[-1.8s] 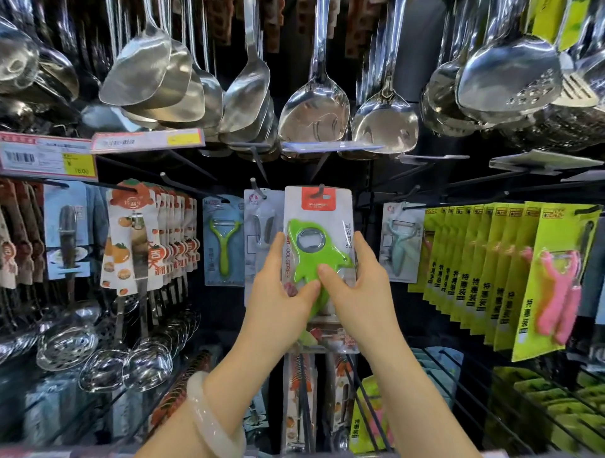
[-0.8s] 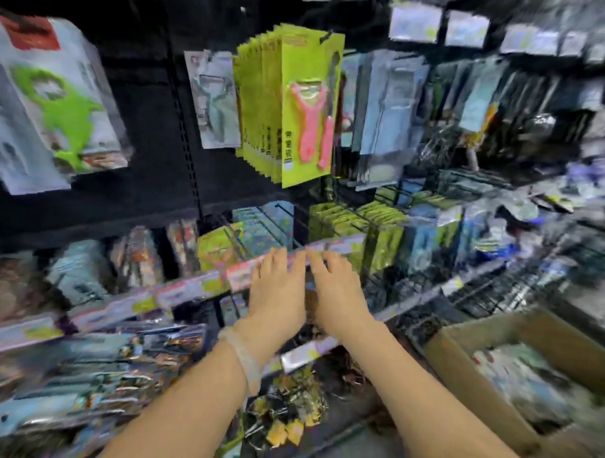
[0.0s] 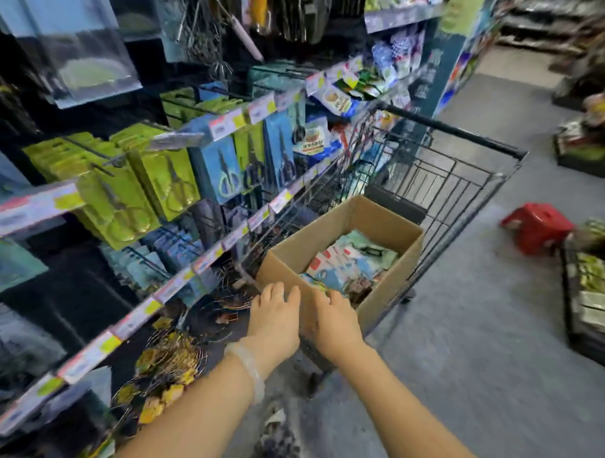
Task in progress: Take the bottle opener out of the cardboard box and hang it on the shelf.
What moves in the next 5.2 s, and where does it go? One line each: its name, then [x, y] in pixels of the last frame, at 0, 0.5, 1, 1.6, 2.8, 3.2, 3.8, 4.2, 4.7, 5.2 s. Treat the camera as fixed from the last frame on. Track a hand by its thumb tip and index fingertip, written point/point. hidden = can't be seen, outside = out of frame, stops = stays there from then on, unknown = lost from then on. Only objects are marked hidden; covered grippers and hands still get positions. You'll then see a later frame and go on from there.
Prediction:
blue dolphin bottle opener pack: hidden [325, 268] [325, 268] [330, 267] [323, 230] [304, 227] [276, 290] [203, 451] outside hidden
blue dolphin bottle opener pack: hidden [335, 260] [335, 260] [335, 260] hidden [284, 246] [248, 335] outside hidden hidden
left hand: [295, 321]/[293, 278] [307, 277]/[307, 252] [317, 274]/[311, 255] [330, 276]/[312, 266] [317, 236]/[319, 234] [295, 232]/[301, 225] [284, 320]/[272, 329] outside unknown
right hand: [311, 325]/[313, 285] [324, 277]/[328, 256] [329, 276]/[330, 264] [343, 278]/[343, 265] [335, 234]/[326, 227] [313, 228]/[311, 223] [292, 291]/[289, 278] [232, 442]/[207, 393] outside unknown

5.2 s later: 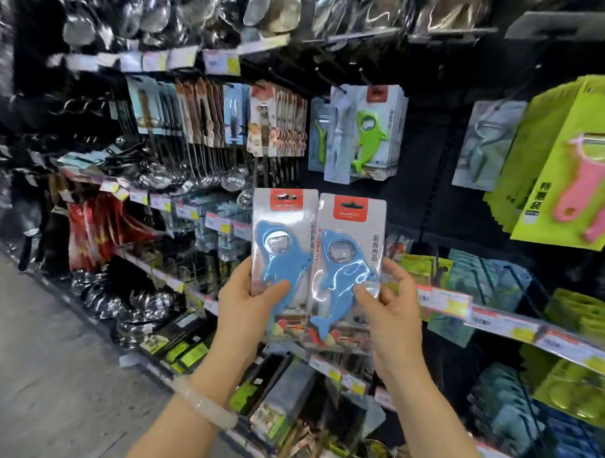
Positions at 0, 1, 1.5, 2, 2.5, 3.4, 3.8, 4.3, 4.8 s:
blue dolphin bottle opener pack: [347, 272] [348, 135] [351, 135] [353, 122] hidden hidden hidden hidden hidden
blue dolphin bottle opener pack: [283, 264] [307, 162] [306, 163] [322, 171] [360, 131] [361, 136] [360, 137] [366, 141] [372, 133]
left hand: [285, 281]/[279, 255] [302, 170]/[298, 149] [300, 172]/[297, 154] [309, 180]/[309, 157] [337, 143]/[329, 107] [340, 142]/[331, 106] [339, 142]/[332, 105] [347, 147]/[341, 117] [357, 185]/[347, 147]
right hand: [354, 285]/[376, 257] [355, 144]/[377, 119] [360, 139]/[381, 116] [324, 170]/[348, 149] [346, 139]/[369, 105] [349, 136]/[375, 101] [344, 131]/[373, 97] [355, 137]/[379, 106] [367, 178]/[394, 146]

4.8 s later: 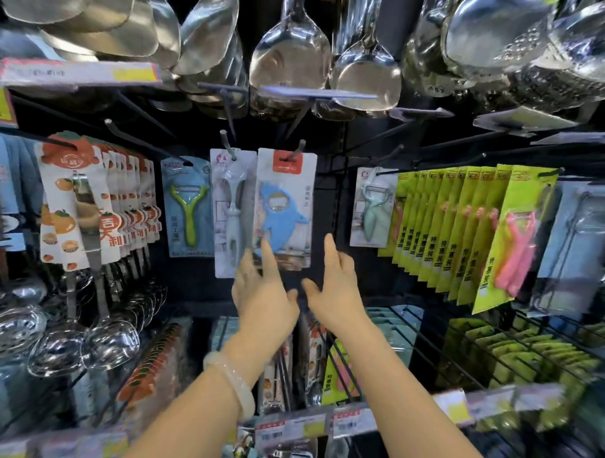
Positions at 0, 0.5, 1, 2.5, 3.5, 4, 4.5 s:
left hand: [293, 287]/[263, 236] outside outside outside outside outside outside
right hand: [304, 275]/[328, 228] outside outside outside outside outside outside

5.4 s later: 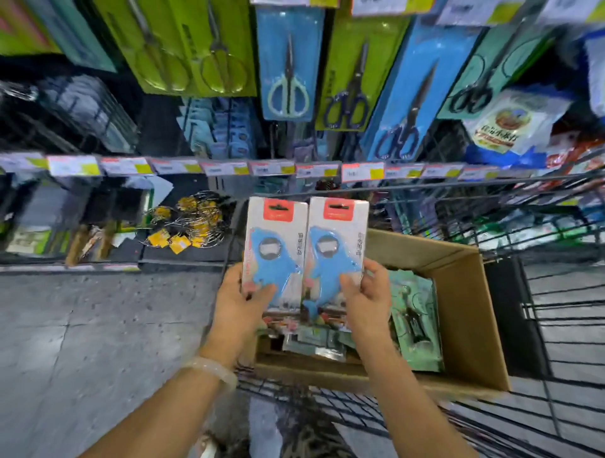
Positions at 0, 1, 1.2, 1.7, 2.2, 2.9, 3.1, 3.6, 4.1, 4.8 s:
blue dolphin bottle opener pack: [274, 264] outside outside hidden hidden hidden hidden hidden hidden hidden
blue dolphin bottle opener pack: [334, 262] outside outside hidden hidden hidden hidden hidden hidden hidden
right hand: [342, 275]/[353, 260] outside outside unknown

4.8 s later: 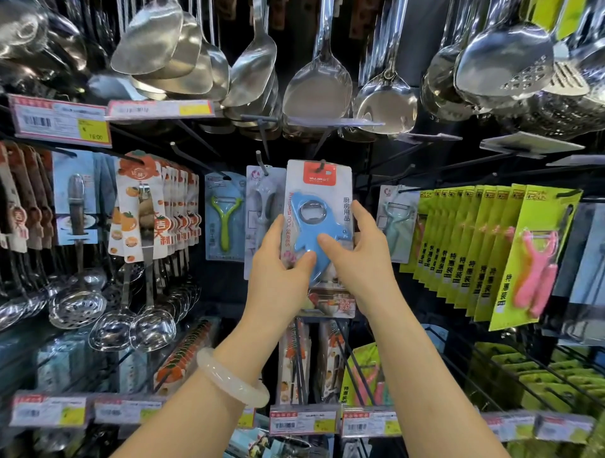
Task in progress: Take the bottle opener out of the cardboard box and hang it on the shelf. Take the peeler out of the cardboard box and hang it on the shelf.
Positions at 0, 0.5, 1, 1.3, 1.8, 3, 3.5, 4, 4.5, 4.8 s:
blue dolphin bottle opener pack: [319, 238] [311, 222] stops
left hand: [310, 251]/[292, 207] [317, 309]/[289, 269] outside/[490, 412] outside outside outside outside outside outside outside
right hand: [320, 236]/[347, 196] [323, 293]/[347, 255] outside/[488, 442] outside unknown

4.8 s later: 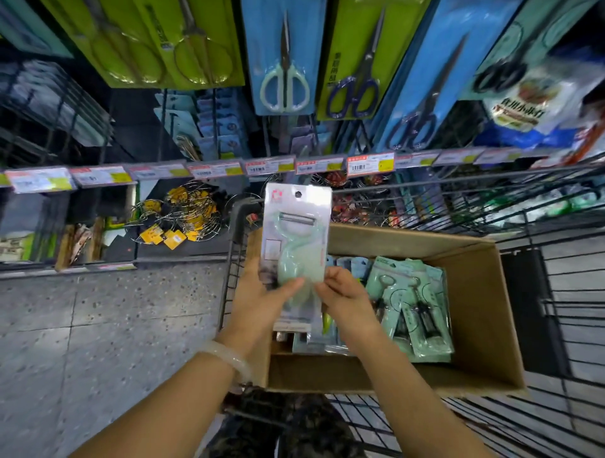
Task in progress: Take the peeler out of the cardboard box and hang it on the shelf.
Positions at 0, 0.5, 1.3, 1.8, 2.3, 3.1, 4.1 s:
mint green peeler pack: [294, 257] [218, 258] [255, 274] [136, 306] outside hidden hidden
mint green peeler pack: [295, 285] [297, 285] [354, 290] [227, 276] outside hidden hidden
left hand: [305, 280]/[286, 259] [229, 279]/[209, 262] [264, 296]/[246, 284] [170, 320]/[136, 305] outside unknown
right hand: [314, 286]/[309, 280] [283, 303]/[308, 290] [367, 317]/[364, 300] [238, 295]/[254, 272] outside unknown

